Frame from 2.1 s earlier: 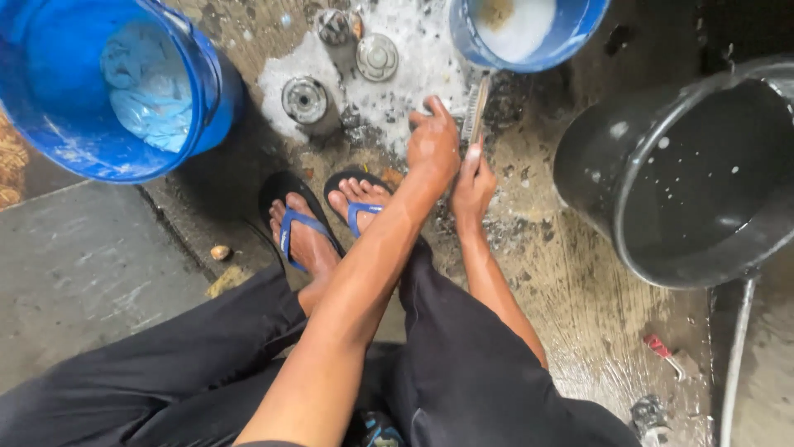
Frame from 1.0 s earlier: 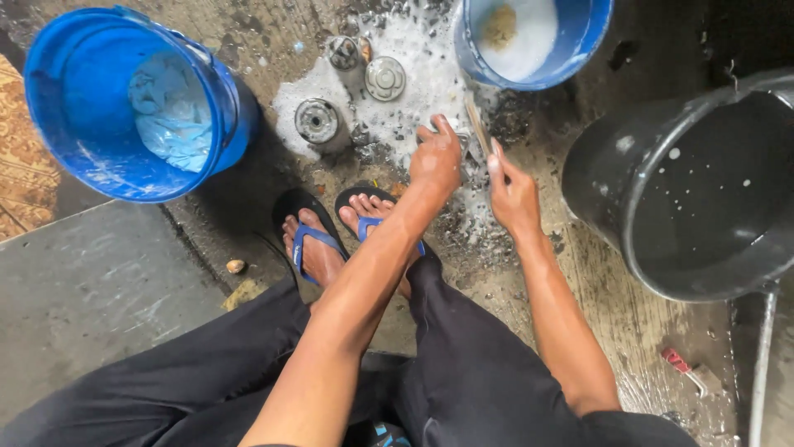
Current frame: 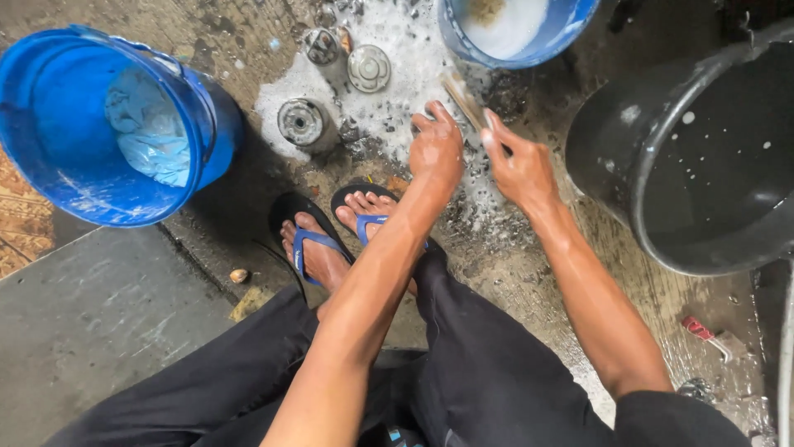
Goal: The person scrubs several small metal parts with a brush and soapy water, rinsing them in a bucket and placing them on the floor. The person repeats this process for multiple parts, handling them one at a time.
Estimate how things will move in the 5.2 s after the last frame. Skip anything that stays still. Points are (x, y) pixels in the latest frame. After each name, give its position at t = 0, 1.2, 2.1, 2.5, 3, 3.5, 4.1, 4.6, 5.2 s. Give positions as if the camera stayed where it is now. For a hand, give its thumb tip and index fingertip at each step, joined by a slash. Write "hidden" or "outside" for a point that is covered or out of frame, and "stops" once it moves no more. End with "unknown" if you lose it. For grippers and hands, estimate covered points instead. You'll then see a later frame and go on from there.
wooden-handled scrub brush: (470, 107) (476, 126) (474, 117) (479, 124) (484, 165) (472, 111) (476, 172) (472, 120) (483, 161)
left hand: (441, 148)/(427, 111) (436, 141)/(420, 111) (463, 161)/(424, 102) (453, 158)/(431, 106) (455, 159)/(430, 106) (445, 146)/(428, 104) (443, 154)/(427, 107) (455, 152)/(427, 95) (458, 163)/(427, 95)
right hand: (483, 134)/(483, 115) (484, 157)/(483, 140) (478, 157)/(485, 133) (481, 160)/(481, 135) (492, 195)/(488, 171) (479, 149)/(476, 126) (480, 208)/(479, 188) (476, 149)/(481, 131) (488, 193)/(494, 168)

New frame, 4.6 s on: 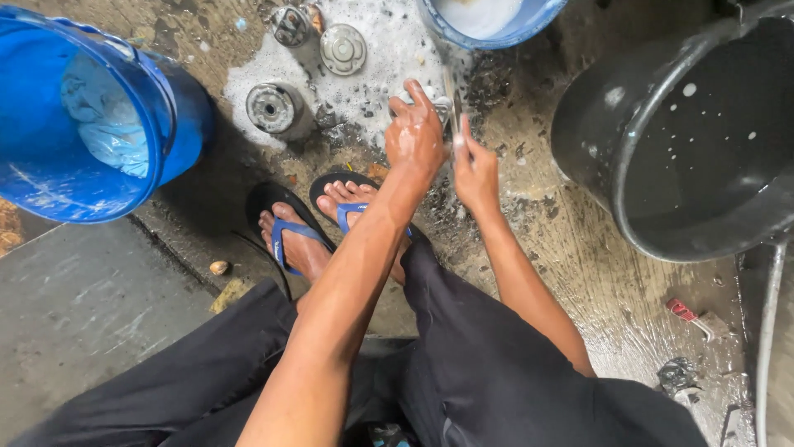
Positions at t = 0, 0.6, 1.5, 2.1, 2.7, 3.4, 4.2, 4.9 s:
wooden-handled scrub brush: (453, 106) (464, 149) (519, 179) (465, 100) (471, 102) (478, 103) (267, 4) outside
cast metal housing with round opening: (439, 115) (441, 119) (422, 123) (399, 136) (402, 138) (401, 143) (323, 171) (272, 191)
left hand: (436, 139)/(406, 80) (440, 151)/(405, 79) (409, 153)/(390, 97) (404, 162)/(363, 110) (405, 176)/(378, 104) (358, 128)/(390, 123) (287, 177)/(320, 140) (221, 201)/(280, 155)
right hand: (457, 137)/(463, 117) (469, 182)/(476, 156) (516, 209)/(524, 188) (432, 147)/(476, 110) (433, 169)/(478, 117) (442, 182)/(469, 109) (326, 84)/outside (516, 18)/(524, 10)

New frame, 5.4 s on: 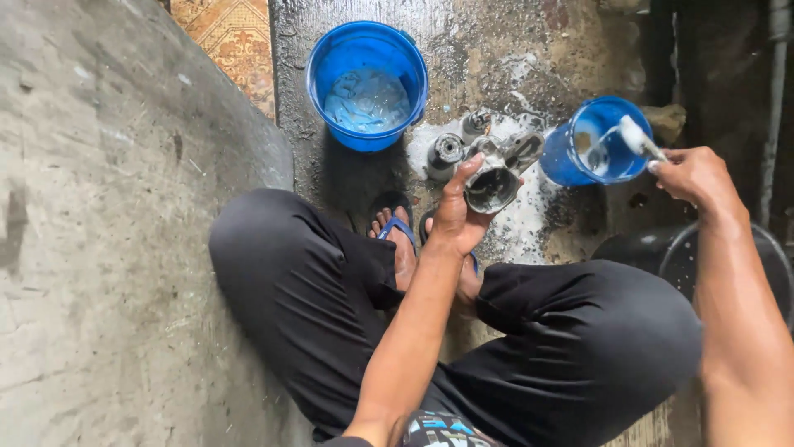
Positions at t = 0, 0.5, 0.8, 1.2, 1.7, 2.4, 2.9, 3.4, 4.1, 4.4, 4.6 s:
wooden-handled scrub brush: (644, 143) (637, 144) (622, 154) (643, 146) (637, 138) (399, 77) (393, 85) (426, 69) (536, 221) (539, 226) (538, 234)
cast metal housing with round opening: (499, 178) (500, 201) (501, 204) (502, 198) (489, 197) (467, 187) (463, 185) (464, 188) (480, 187) (509, 199) (526, 203)
left hand: (479, 160)/(494, 152) (475, 184)/(486, 178) (481, 186)/(455, 200) (483, 178)/(458, 194) (471, 175)/(454, 192) (450, 168)/(436, 192) (446, 165)/(442, 191) (438, 171)/(434, 202) (462, 173)/(460, 174) (528, 194)/(489, 185) (549, 207)/(507, 184)
right hand: (658, 167)/(651, 159) (626, 183)/(640, 163) (612, 189)/(622, 168) (627, 183)/(642, 162) (619, 174)/(623, 160) (423, 74)/(435, 74) (410, 74)/(429, 92) (453, 64)/(452, 70) (572, 232)/(550, 230) (553, 242)/(543, 229) (536, 254)/(542, 236)

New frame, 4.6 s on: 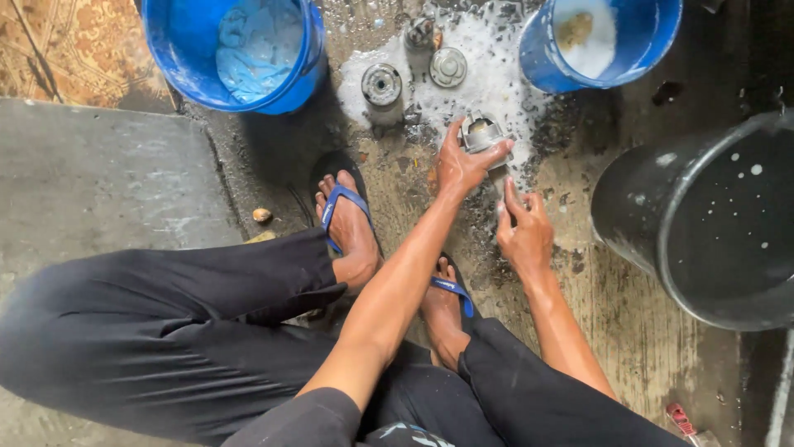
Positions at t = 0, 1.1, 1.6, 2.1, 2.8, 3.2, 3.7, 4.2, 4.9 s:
wooden-handled scrub brush: (500, 181) (522, 167) (518, 169) (511, 185) (529, 183) (526, 171) (529, 175) (531, 168) (504, 168)
cast metal housing with round opening: (484, 140) (522, 126) (515, 127) (515, 134) (532, 140) (538, 135) (534, 131) (516, 117) (495, 125)
left hand: (510, 144)/(461, 117) (549, 122)/(506, 104) (541, 122)/(495, 100) (535, 138)/(496, 104) (522, 128)/(516, 135) (529, 121)/(529, 131) (527, 117)/(528, 114) (521, 110)/(502, 89) (506, 115)/(491, 108)
right hand: (500, 207)/(505, 183) (517, 184)/(532, 162) (511, 189)/(523, 163) (502, 204)/(519, 176) (529, 212)/(538, 177) (532, 197)/(530, 164) (533, 199)/(538, 162) (534, 193)/(540, 155) (508, 193)/(516, 166)

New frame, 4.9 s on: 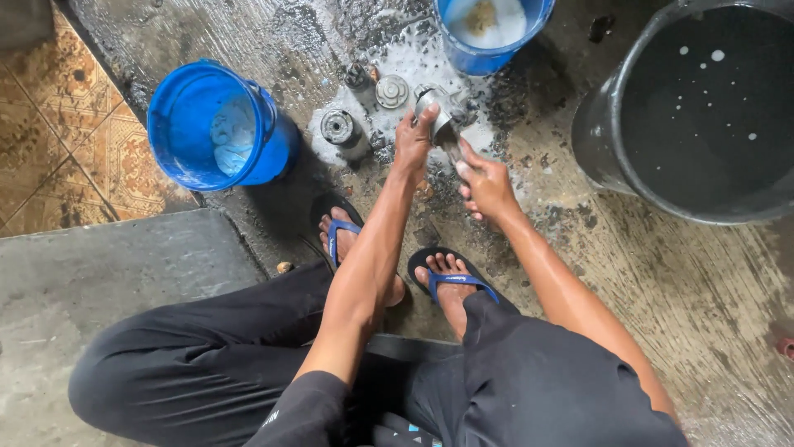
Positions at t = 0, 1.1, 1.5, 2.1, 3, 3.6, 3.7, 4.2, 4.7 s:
wooden-handled scrub brush: (452, 147) (471, 157) (470, 144) (471, 146) (470, 152) (476, 153) (484, 147) (465, 147) (472, 157)
cast metal housing with round opening: (438, 115) (450, 119) (447, 116) (466, 129) (467, 112) (465, 112) (466, 115) (460, 120) (460, 125)
left hand: (439, 103)/(433, 104) (454, 113)/(441, 117) (458, 118)/(430, 102) (469, 129)/(467, 114) (498, 84)/(485, 76) (490, 93)/(477, 86) (491, 98)/(477, 93) (476, 103)/(464, 99) (477, 104)/(465, 104)
right hand: (463, 167)/(464, 141) (474, 170)/(471, 149) (478, 167)/(474, 139) (489, 170)/(468, 137) (483, 168)/(477, 146) (493, 172)/(486, 152) (510, 173)/(493, 141) (472, 166)/(473, 146) (471, 153)/(477, 149)

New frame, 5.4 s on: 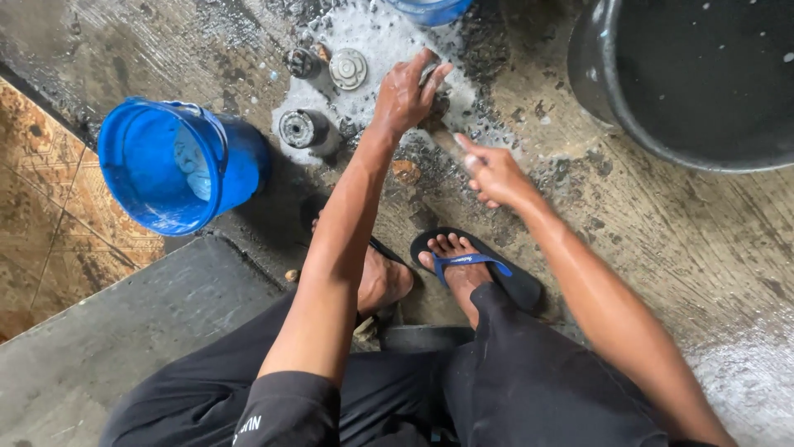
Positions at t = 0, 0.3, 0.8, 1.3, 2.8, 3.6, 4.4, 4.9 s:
wooden-handled scrub brush: (448, 142) (441, 140) (455, 150) (460, 143) (436, 135) (459, 117) (445, 143) (466, 136)
left hand: (445, 73)/(434, 56) (444, 69)/(430, 68) (443, 68)/(432, 61) (443, 68)/(431, 65) (422, 68)/(428, 71) (438, 78)/(388, 61) stops
right hand: (468, 160)/(459, 136) (455, 151)/(448, 127) (477, 162)/(466, 140) (482, 159)/(472, 135) (447, 143)/(441, 121) (483, 142)/(444, 103) (457, 152)/(449, 127) (483, 146)/(470, 122)

